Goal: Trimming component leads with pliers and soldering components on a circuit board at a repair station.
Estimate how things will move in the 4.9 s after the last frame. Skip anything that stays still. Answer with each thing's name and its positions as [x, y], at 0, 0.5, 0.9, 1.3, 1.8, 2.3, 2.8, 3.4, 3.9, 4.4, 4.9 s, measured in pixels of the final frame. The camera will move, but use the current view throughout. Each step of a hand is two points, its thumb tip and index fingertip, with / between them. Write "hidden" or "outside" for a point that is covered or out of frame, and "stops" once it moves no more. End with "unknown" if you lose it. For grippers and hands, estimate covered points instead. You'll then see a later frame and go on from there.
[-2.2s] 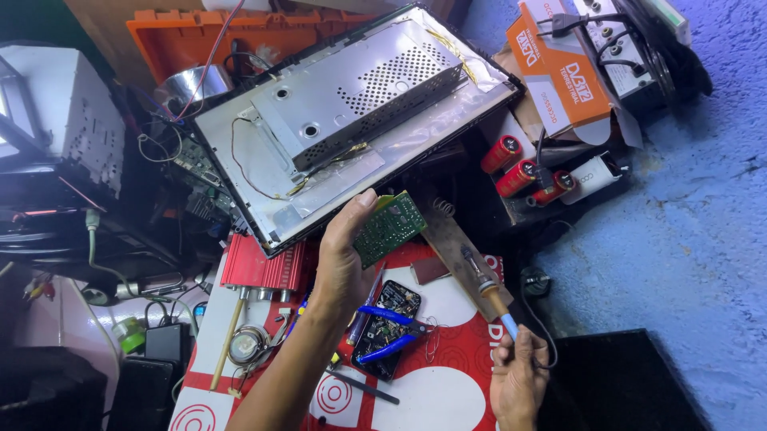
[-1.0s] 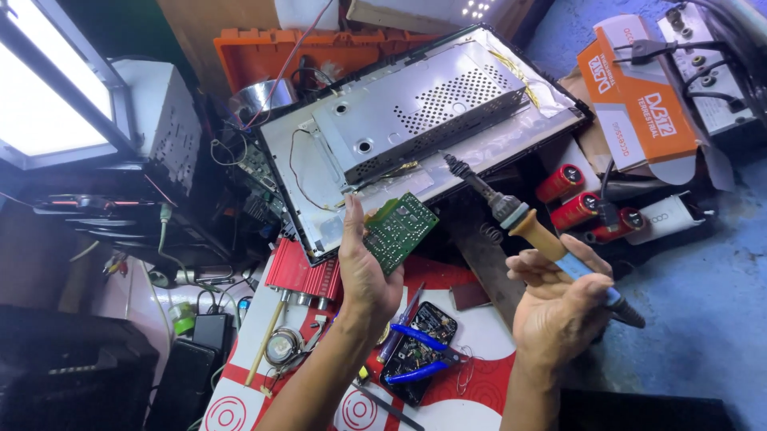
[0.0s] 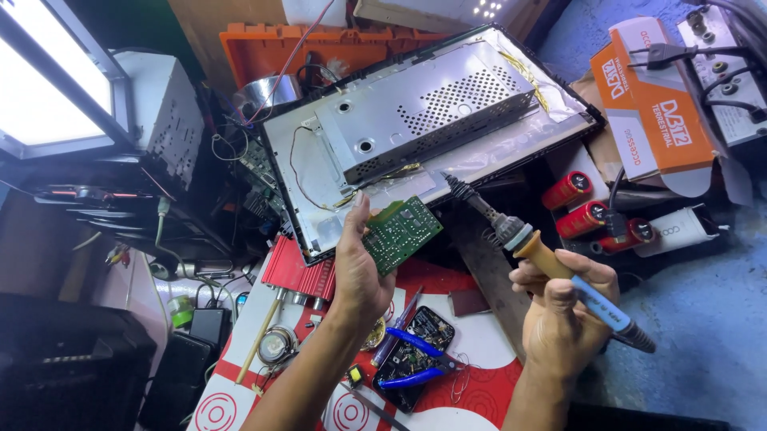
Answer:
green circuit board: [401, 233] [389, 227] [388, 228] [392, 226] [395, 230] [394, 229] [393, 228] [392, 229] [383, 226] stops
soldering iron with blue and orange handle: [535, 249] [514, 262] [511, 262] [502, 263] [505, 276] [498, 277] [495, 280] [460, 305] [443, 308] stops
left hand: [363, 199]/[376, 199] [351, 194]/[368, 204] [349, 195]/[367, 195] [352, 194]/[367, 188] [352, 194]/[369, 191] [350, 194]/[370, 191] [345, 195]/[362, 192] [358, 196]/[366, 186] stops
right hand: [566, 280]/[566, 257] [546, 266]/[537, 266] [540, 263]/[531, 267] [530, 269]/[531, 268] [535, 287]/[538, 279] [524, 289]/[530, 284] [515, 293]/[526, 286] [463, 328]/[478, 327] [441, 328]/[456, 330] [442, 334]/[454, 334] [447, 332]/[460, 332]

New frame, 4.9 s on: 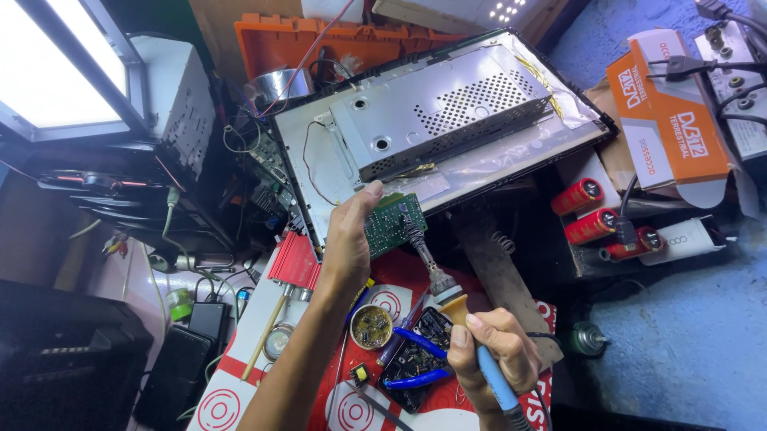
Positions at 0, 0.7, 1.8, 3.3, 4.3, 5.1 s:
green circuit board: [393, 224] [384, 220] [384, 221] [402, 238] stops
soldering iron with blue and orange handle: [457, 310] [452, 306] [475, 292] [508, 299] [500, 298] [493, 298]
left hand: [374, 194]/[382, 179] [361, 194]/[368, 179] [368, 186]/[393, 197] [392, 195]/[400, 187] [388, 189]/[407, 199] [390, 193]/[396, 188]
right hand: [458, 330]/[471, 331] [443, 328]/[455, 323] [483, 311]/[494, 305] [525, 307]/[528, 305] [502, 311]/[520, 308] [493, 319]/[511, 310]

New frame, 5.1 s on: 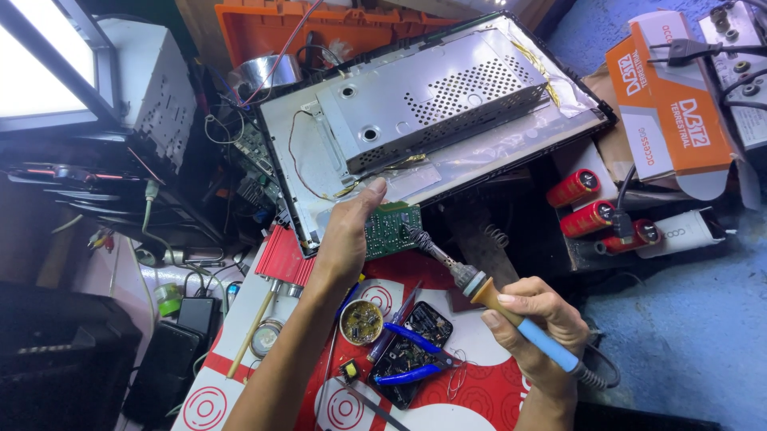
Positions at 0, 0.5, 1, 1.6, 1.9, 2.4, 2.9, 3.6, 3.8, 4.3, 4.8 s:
soldering iron with blue and orange handle: [487, 295] [491, 288] [473, 294] [461, 297] [463, 297] [457, 299] [457, 303] stops
left hand: [380, 187]/[388, 181] [366, 189]/[378, 176] [364, 186]/[370, 174] [367, 186]/[386, 181] [371, 184]/[386, 211] [372, 185]/[387, 208] [373, 185]/[392, 202] [372, 188]/[389, 184] [372, 190]/[390, 185] [369, 192]/[386, 209] [371, 183]/[394, 203]
right hand: [486, 315]/[505, 307] [494, 305]/[508, 299] [469, 320]/[486, 312] [454, 319]/[472, 314] [454, 318]/[474, 313] [448, 320]/[466, 318] [446, 325]/[466, 322] stops

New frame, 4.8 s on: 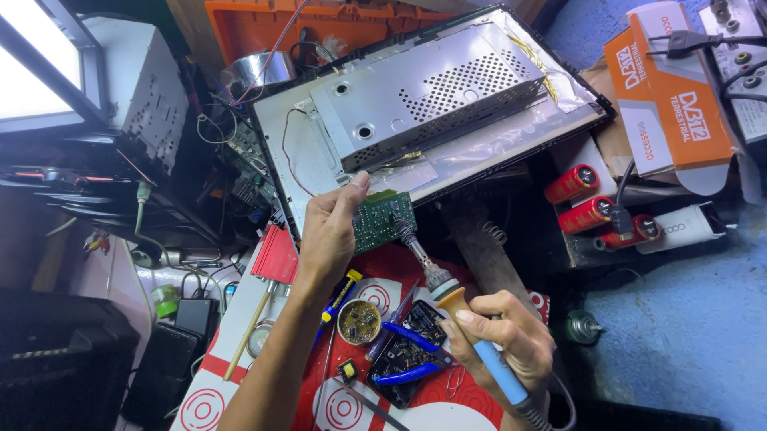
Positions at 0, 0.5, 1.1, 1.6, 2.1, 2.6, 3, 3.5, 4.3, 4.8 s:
left hand: [365, 179]/[389, 199] [365, 184]/[382, 207] [369, 182]/[362, 217] [364, 181]/[353, 222] [369, 182]/[381, 209] [371, 181]/[386, 194] [369, 181]/[387, 195] [370, 180]/[385, 205] [380, 185]/[393, 197] [381, 187]/[387, 203]
right hand: [444, 326]/[461, 322] [441, 327]/[456, 324] [443, 327]/[461, 324] [446, 329]/[468, 326] [444, 329]/[458, 326] [441, 333]/[456, 325] [447, 332]/[465, 327] [445, 330]/[462, 326] [449, 326]/[467, 321] [458, 324]/[478, 318]

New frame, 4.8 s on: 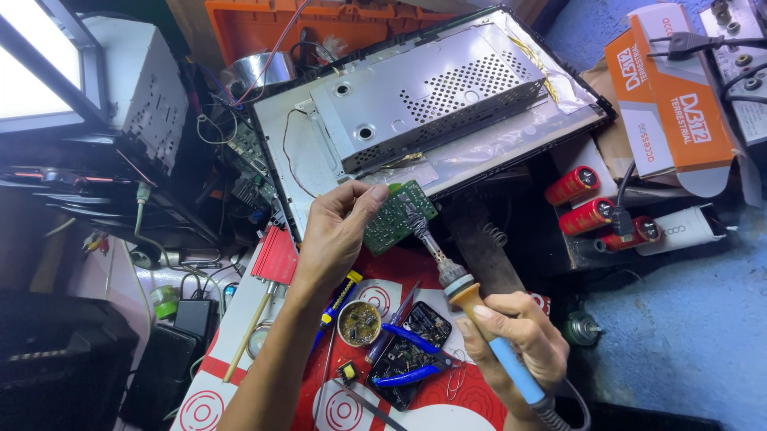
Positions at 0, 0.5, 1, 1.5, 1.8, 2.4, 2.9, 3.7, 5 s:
green circuit board: [397, 217] [396, 204] [407, 204] [444, 227] [456, 234] [472, 247] [474, 259] [417, 190] [414, 196]
soldering iron with blue and orange handle: [469, 299] [500, 290] [496, 289] [525, 267] [527, 264] [532, 261] [533, 262] [514, 275] [476, 285]
left hand: [383, 187]/[388, 204] [380, 202]/[362, 176] [389, 199]/[382, 192] [425, 224]/[419, 203] [435, 233]/[422, 226] [447, 247]/[439, 239] [443, 250]/[442, 250] [388, 199]/[388, 195] [385, 198]/[383, 199]
right hand: [459, 325]/[479, 319] [493, 312]/[516, 311] [491, 310]/[514, 308] [515, 304]/[534, 267] [506, 303]/[523, 270] [507, 292]/[526, 271] [509, 290]/[525, 269] [520, 299]/[532, 278] [481, 300]/[490, 293]

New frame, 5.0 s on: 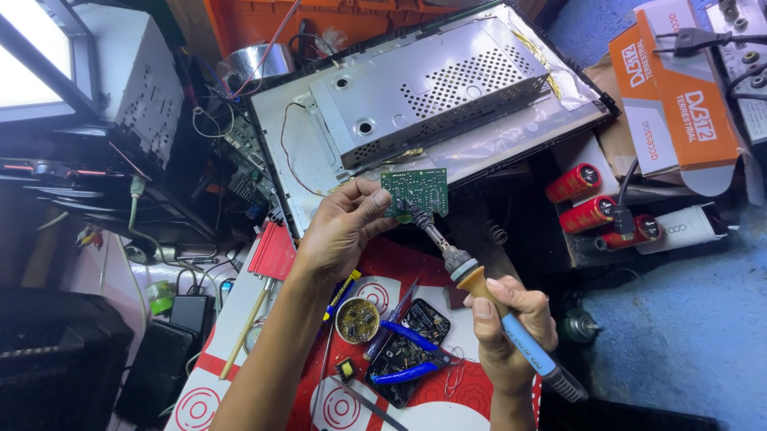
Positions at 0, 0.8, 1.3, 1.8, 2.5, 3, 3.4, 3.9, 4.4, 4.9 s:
green circuit board: [413, 194] [405, 193] [402, 190] [400, 189] [401, 189] [401, 189] [401, 190] [401, 189] [438, 297] [441, 288]
soldering iron with blue and orange handle: [476, 284] [457, 288] [454, 283] [463, 271] [464, 270] [464, 269] [464, 269] [477, 265] [551, 257] [550, 255]
left hand: [384, 195]/[382, 197] [383, 198]/[374, 199] [379, 193]/[371, 197] [377, 192]/[369, 196] [376, 190]/[367, 195] [376, 189]/[369, 195] [377, 189]/[368, 196] [375, 188]/[370, 193] [431, 267]/[423, 273] [429, 261]/[421, 267]
right hand: [481, 299]/[490, 292] [451, 306]/[461, 300] [449, 303]/[460, 295] [464, 293]/[474, 282] [464, 292]/[474, 280] [464, 291]/[474, 280] [464, 292]/[475, 280] [478, 290]/[488, 276] [543, 290]/[556, 262] [548, 290]/[552, 260]

